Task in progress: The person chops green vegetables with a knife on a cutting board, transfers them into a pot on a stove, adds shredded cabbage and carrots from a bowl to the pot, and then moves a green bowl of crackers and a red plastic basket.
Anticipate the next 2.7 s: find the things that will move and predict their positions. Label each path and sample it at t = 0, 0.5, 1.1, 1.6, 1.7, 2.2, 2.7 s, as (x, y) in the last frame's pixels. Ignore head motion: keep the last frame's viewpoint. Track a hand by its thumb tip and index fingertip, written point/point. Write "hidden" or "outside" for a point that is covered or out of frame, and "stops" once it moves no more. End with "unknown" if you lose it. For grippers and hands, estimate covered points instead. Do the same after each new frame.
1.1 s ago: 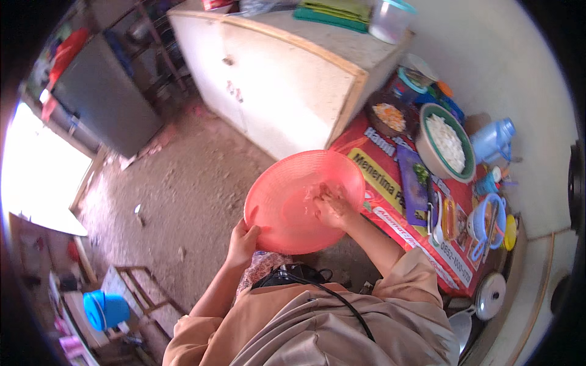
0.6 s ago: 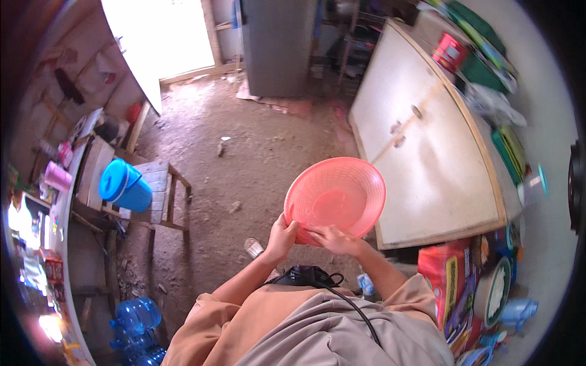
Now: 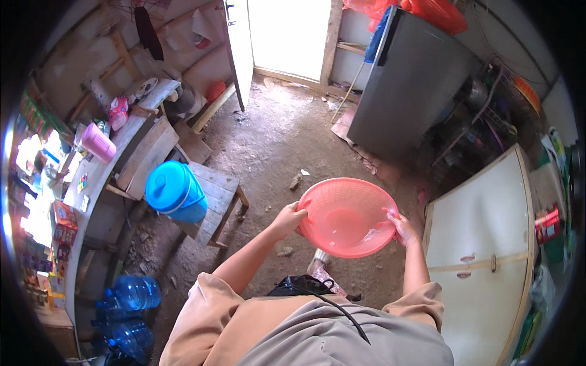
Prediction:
red plastic basket: (348, 218) (321, 128) (275, 89) (284, 45) (278, 55) (281, 68) (256, 160)
left hand: (306, 212)/(310, 204) (230, 204)/(233, 209) (212, 131)/(212, 135) (231, 141)/(232, 147) (233, 135)/(233, 141) (268, 153)/(267, 161) (346, 204)/(345, 204)
right hand: (388, 214)/(384, 209) (345, 135)/(345, 134) (294, 91)/(292, 94) (297, 53)/(295, 57) (293, 59)/(290, 61) (294, 60)/(292, 62) (255, 135)/(246, 136)

